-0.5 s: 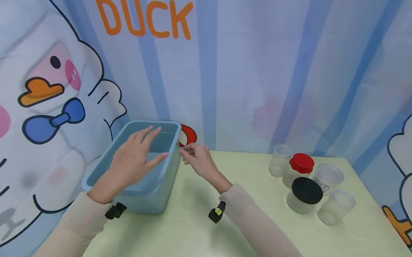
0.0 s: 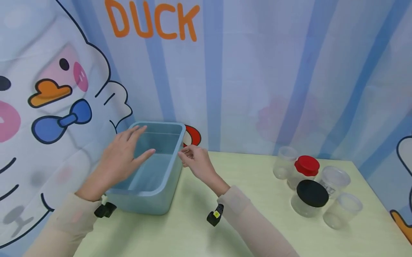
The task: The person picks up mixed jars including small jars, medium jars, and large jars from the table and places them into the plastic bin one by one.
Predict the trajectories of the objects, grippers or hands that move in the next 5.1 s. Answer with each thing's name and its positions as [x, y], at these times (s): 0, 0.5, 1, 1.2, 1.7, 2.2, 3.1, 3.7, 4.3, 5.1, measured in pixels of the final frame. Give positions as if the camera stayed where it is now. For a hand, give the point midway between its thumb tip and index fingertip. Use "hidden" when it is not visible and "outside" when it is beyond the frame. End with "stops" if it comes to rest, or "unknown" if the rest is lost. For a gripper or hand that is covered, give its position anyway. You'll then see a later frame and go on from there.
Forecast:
left hand: [154, 139] [144, 136] [132, 137] [127, 140] [120, 143] [113, 147] [116, 152] stops
right hand: [180, 151] [182, 151] [180, 155] [179, 157] [177, 160] [177, 160] [174, 163] stops

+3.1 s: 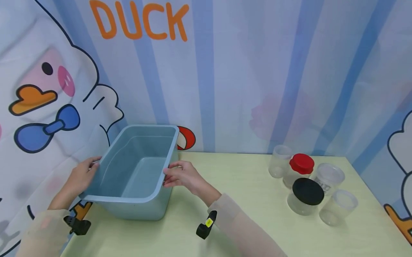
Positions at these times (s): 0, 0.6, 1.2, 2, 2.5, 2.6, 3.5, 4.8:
light blue plastic bin: [135, 171] [136, 170] [136, 170] [137, 171] [139, 171] [139, 172] [141, 171] [143, 173]

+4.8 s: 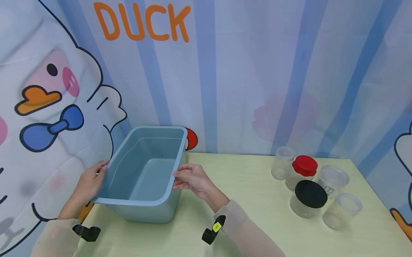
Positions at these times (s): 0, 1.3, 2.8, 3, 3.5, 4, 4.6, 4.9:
light blue plastic bin: [145, 173] [148, 174] [153, 175] stops
left hand: [115, 160] [116, 162] [121, 163] [122, 163] stops
right hand: [176, 169] [179, 170] [185, 171] [185, 172] [187, 172] stops

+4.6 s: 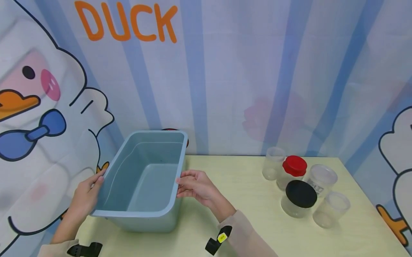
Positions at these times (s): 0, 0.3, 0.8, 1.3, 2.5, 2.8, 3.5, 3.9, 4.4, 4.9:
light blue plastic bin: [145, 180] [145, 180] [145, 180] [145, 180] [147, 180] [148, 180] [151, 180] [153, 181] [155, 181] [158, 181]
right hand: [179, 176] [179, 176] [179, 176] [179, 176] [182, 177] [183, 177] [186, 177] [187, 177] [190, 178] [192, 177]

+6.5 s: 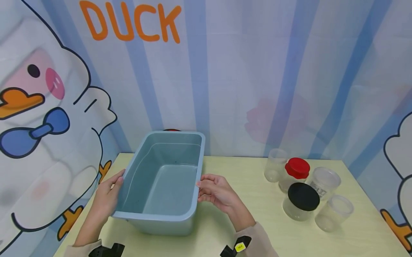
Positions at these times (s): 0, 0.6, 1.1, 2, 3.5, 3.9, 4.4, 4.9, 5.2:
light blue plastic bin: [164, 181] [164, 182] [163, 182] [164, 182] [163, 182] [165, 182] [168, 182] [170, 183] [172, 183]
right hand: [198, 179] [198, 179] [198, 179] [198, 179] [198, 179] [201, 179] [202, 179] [205, 180] [207, 180]

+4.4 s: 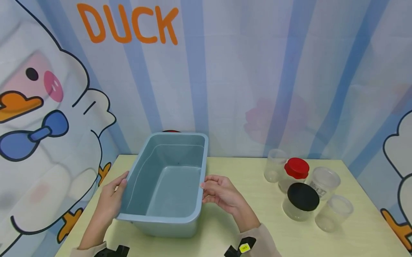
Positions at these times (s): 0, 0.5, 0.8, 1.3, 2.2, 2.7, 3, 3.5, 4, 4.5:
light blue plastic bin: [167, 183] [169, 184] [171, 184] [174, 184] [181, 185] [184, 185] [186, 185] [188, 185] [192, 185] [196, 185]
left hand: [132, 172] [134, 173] [136, 173] [139, 174] [145, 174] [148, 174] [149, 174] [151, 175] [154, 174] [158, 174]
right hand: [202, 180] [204, 181] [206, 181] [209, 181] [216, 181] [219, 181] [221, 181] [223, 182] [226, 181] [230, 181]

